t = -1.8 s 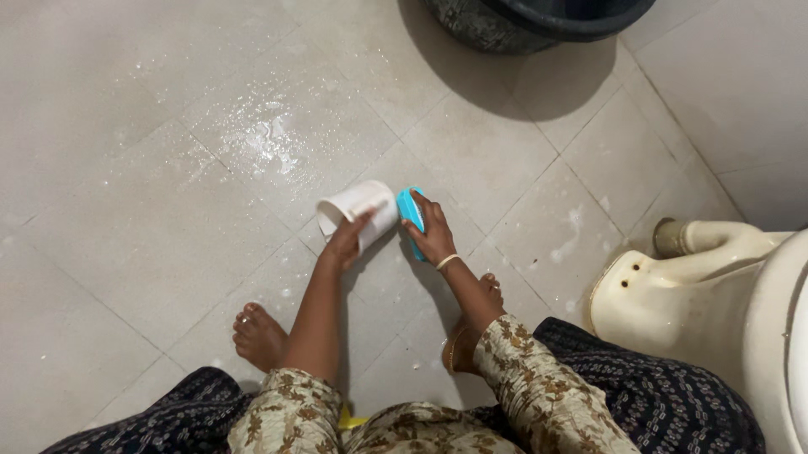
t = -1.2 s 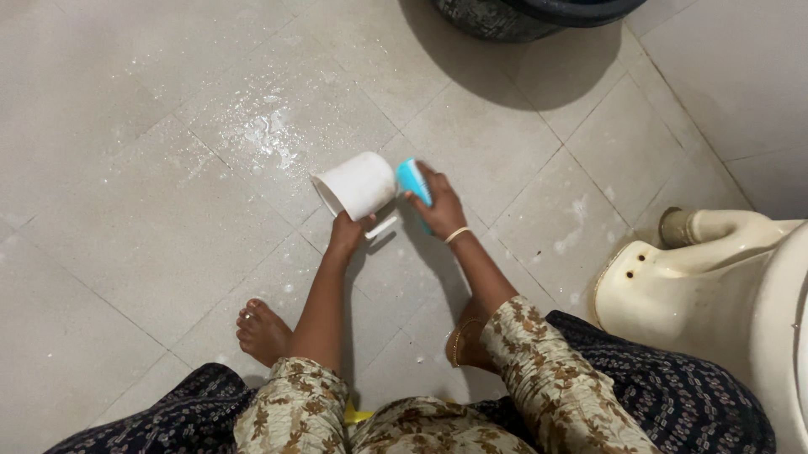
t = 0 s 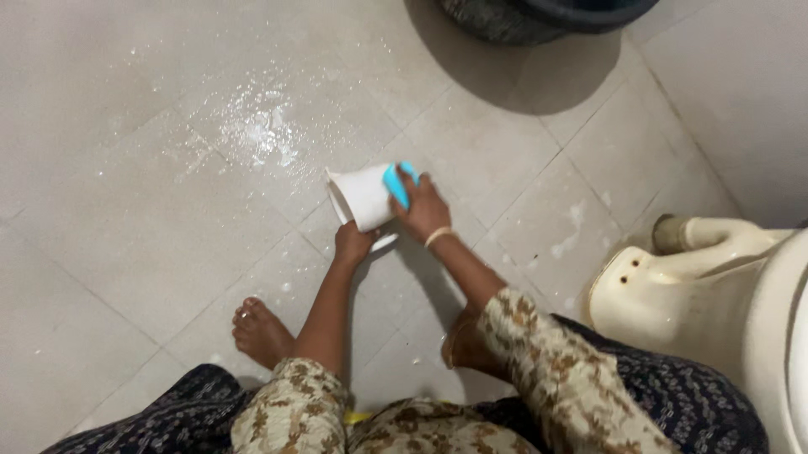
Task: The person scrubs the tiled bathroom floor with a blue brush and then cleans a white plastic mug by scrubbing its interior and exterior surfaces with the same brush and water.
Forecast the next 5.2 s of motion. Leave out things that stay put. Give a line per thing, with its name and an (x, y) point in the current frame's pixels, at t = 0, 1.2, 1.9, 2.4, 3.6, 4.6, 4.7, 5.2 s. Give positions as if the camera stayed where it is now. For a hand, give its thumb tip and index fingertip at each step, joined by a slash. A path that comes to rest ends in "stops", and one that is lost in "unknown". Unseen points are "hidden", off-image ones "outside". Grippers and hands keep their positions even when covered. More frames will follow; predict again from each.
white plastic mug: (365, 198) (367, 202) (377, 201) (373, 225) (367, 187) (362, 189) (363, 181) (364, 188)
blue scrub brush: (401, 189) (406, 189) (410, 188) (412, 216) (410, 193) (394, 194) (407, 179) (412, 182)
left hand: (379, 230)/(372, 222) (372, 202)/(368, 197) (385, 216)/(378, 209) (374, 201)/(382, 203) (386, 208)/(374, 196) stops
right hand: (393, 198)/(404, 163) (391, 211)/(399, 175) (396, 204)/(408, 168) (404, 218)/(419, 184) (402, 199)/(419, 169) (397, 188)/(412, 163) stops

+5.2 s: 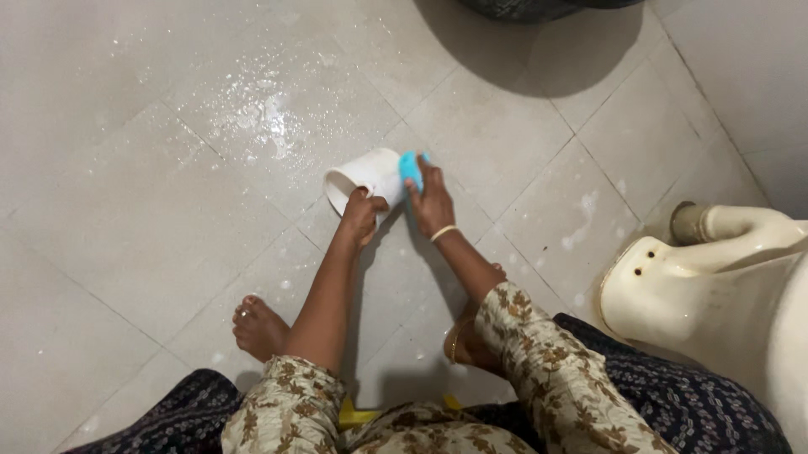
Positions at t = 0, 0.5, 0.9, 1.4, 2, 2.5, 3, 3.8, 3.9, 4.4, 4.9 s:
white plastic mug: (365, 183) (366, 184) (362, 194) (361, 199) (365, 195) (368, 204) (367, 206) (376, 187) (372, 184) (372, 179) (378, 182)
blue scrub brush: (413, 177) (407, 159) (379, 175) (376, 168) (386, 155) (376, 155) (382, 153) (423, 187) (412, 185) (426, 190) (428, 178)
left hand: (387, 208)/(374, 193) (386, 210)/(370, 196) (391, 213)/(380, 200) (392, 220)/(378, 206) (397, 224)/(387, 211) (401, 232)/(391, 224) (397, 235)/(390, 226) (388, 189)/(368, 162) (388, 189)/(371, 163) (392, 190)/(371, 163) (394, 193)/(379, 168)
right hand: (400, 188)/(415, 163) (392, 170)/(404, 141) (386, 170)/(396, 140) (380, 159)/(392, 126) (385, 148)/(401, 120) (376, 150)/(389, 123) (385, 146)/(400, 122) (412, 178)/(428, 151) (410, 180)/(424, 153) (417, 177)/(433, 155) (416, 170)/(431, 145)

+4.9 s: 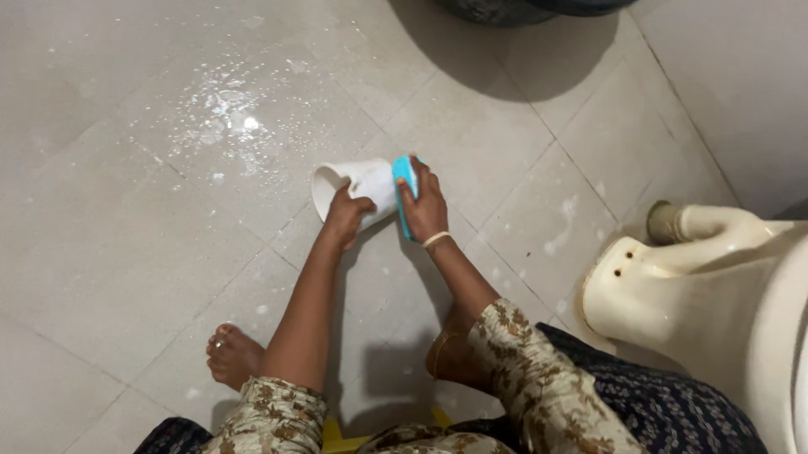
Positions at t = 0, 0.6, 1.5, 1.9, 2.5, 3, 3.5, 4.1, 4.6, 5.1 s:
blue scrub brush: (405, 192) (387, 195) (408, 184) (405, 179) (417, 191) (426, 223) (378, 211) (373, 218) (387, 212) (399, 205)
left hand: (373, 205)/(356, 179) (374, 203)/(356, 179) (379, 208)/(360, 182) (383, 210)/(362, 184) (382, 216)/(365, 187) (368, 219)/(349, 193) (367, 218)/(358, 206) (367, 214)/(363, 208) stops
right hand: (393, 184)/(408, 158) (390, 197)/(399, 168) (399, 189)/(409, 159) (397, 185)/(404, 155) (404, 189)/(412, 161) (430, 198)/(441, 185) (376, 211)/(401, 177) (375, 220)/(399, 183) (383, 217)/(408, 184) (388, 211)/(416, 180)

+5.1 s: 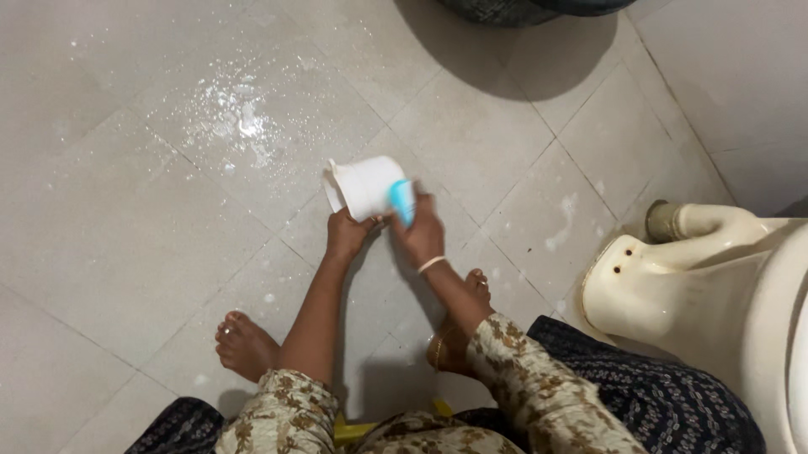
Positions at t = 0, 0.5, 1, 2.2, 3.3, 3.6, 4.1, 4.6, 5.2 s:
white plastic mug: (365, 188) (369, 188) (375, 200) (361, 199) (372, 202) stops
blue scrub brush: (403, 204) (401, 173) (416, 182) (385, 191) (410, 169) (409, 176) (401, 193) (422, 205) (427, 207)
left hand: (378, 220)/(370, 212) (379, 219)/(373, 213) (382, 225)/(371, 219) (361, 184)/(349, 180) (358, 186)/(352, 189) (361, 185)/(354, 187) (365, 184)/(358, 189) (365, 185)/(357, 187) (373, 195)/(368, 187)
right hand: (393, 210)/(419, 180) (391, 181)/(411, 149) (392, 181)/(401, 152) (378, 201)/(396, 169) (395, 177)/(408, 151) (394, 184)/(406, 155) (394, 202)/(403, 168) (409, 212)/(422, 176) (420, 196)/(438, 169)

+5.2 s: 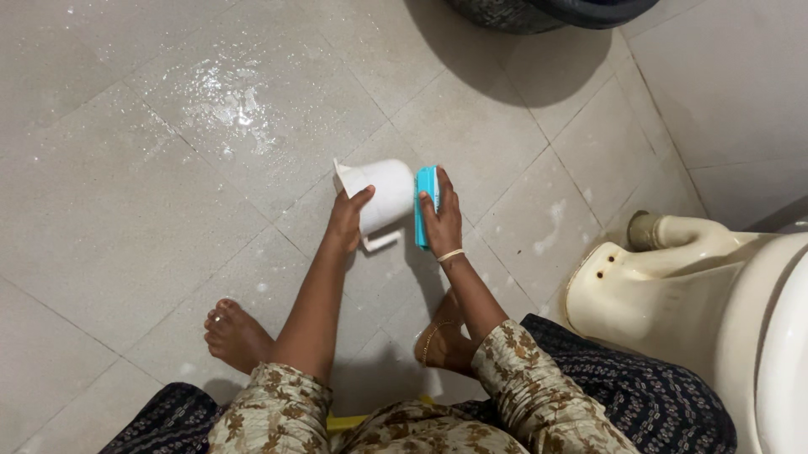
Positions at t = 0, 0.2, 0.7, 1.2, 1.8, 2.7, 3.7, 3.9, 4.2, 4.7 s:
white plastic mug: (376, 195) (369, 184) (365, 177) (359, 183) (356, 184) (356, 200) (359, 194) (349, 200) (367, 196) (372, 183)
blue scrub brush: (427, 206) (402, 200) (397, 192) (407, 178) (393, 171) (368, 154) (384, 133) (363, 164) (434, 188) (413, 183)
left hand: (373, 190)/(367, 181) (376, 191)/(372, 181) (373, 186)/(372, 176) (371, 192)/(367, 183) (382, 218)/(378, 197) (390, 230)/(386, 208) (380, 230)/(377, 207) (377, 236)/(371, 206) (367, 229)/(358, 196) (375, 178)/(355, 158)
right hand: (421, 194)/(440, 168) (394, 204)/(413, 171) (388, 200)/(404, 167) (394, 187)/(415, 160) (386, 169)/(406, 141) (360, 152)/(381, 113) (372, 143)/(391, 112) (357, 164)/(378, 127) (433, 173)/(447, 159) (414, 175)/(433, 153)

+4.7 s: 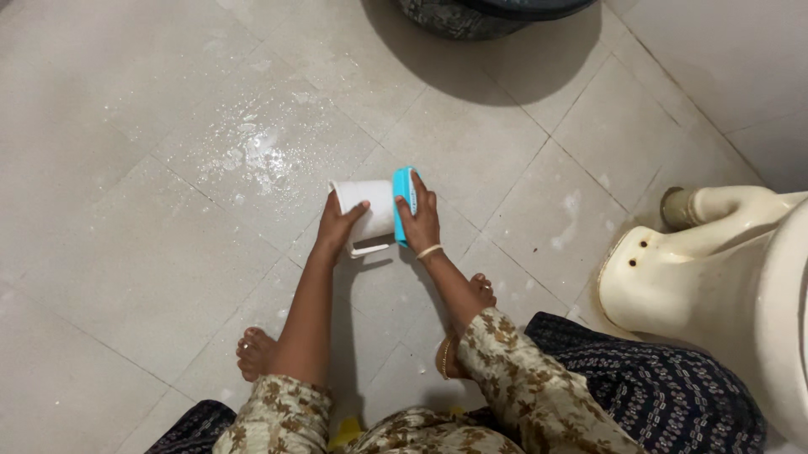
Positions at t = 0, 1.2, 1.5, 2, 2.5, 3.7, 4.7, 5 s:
white plastic mug: (365, 212) (362, 227) (363, 226) (366, 225) (366, 223) (362, 202) (363, 194) (362, 193)
blue scrub brush: (405, 206) (377, 170) (372, 179) (373, 183) (379, 181) (409, 214) (382, 205) (395, 198)
left hand: (365, 207)/(347, 191) (356, 207)/(354, 208) (358, 207)/(359, 209) (362, 207)/(362, 210) (359, 204)/(359, 210) (352, 166)/(347, 179) (353, 183)/(348, 182) (352, 181)/(345, 179)
right hand: (404, 197)/(421, 173) (367, 177)/(384, 147) (370, 187)/(383, 154) (371, 192)/(384, 156) (377, 191)/(391, 155) (404, 210)/(420, 185) (377, 216)/(394, 184) (381, 210)/(397, 176)

